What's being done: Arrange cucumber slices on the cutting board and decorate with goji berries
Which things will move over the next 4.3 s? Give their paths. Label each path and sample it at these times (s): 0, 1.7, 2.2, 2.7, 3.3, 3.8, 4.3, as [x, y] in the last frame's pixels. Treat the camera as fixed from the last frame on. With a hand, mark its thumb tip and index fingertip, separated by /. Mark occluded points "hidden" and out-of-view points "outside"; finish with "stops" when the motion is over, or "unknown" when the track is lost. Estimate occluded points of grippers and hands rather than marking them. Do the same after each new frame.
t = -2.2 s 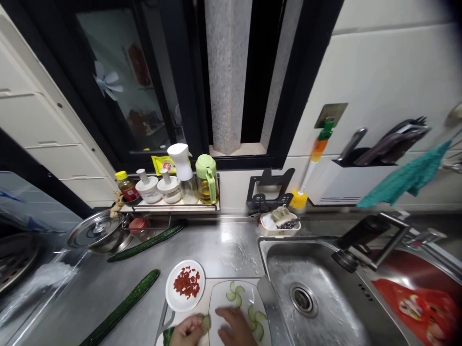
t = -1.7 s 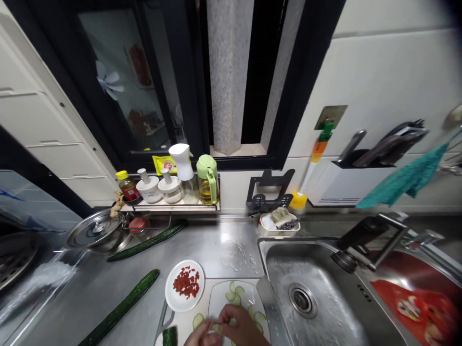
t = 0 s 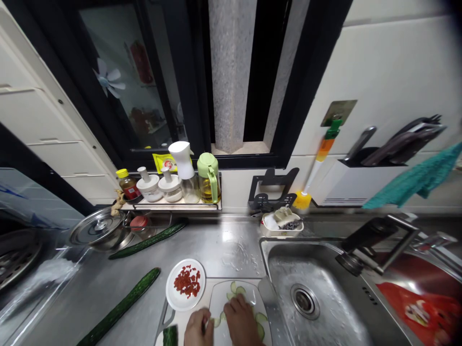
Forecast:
half-moon cucumber slice: hidden hidden [216, 334] [219, 327] [219, 311] stops

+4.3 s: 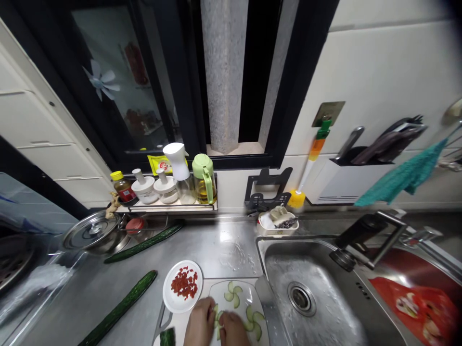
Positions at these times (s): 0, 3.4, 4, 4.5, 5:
red goji berry: hidden hidden [183, 296] [207, 295] [233, 293]
left hand: [209, 311]/[215, 312] [182, 297]/[183, 298] [182, 295]/[184, 297] [217, 295]/[220, 295] [228, 293]/[233, 297]

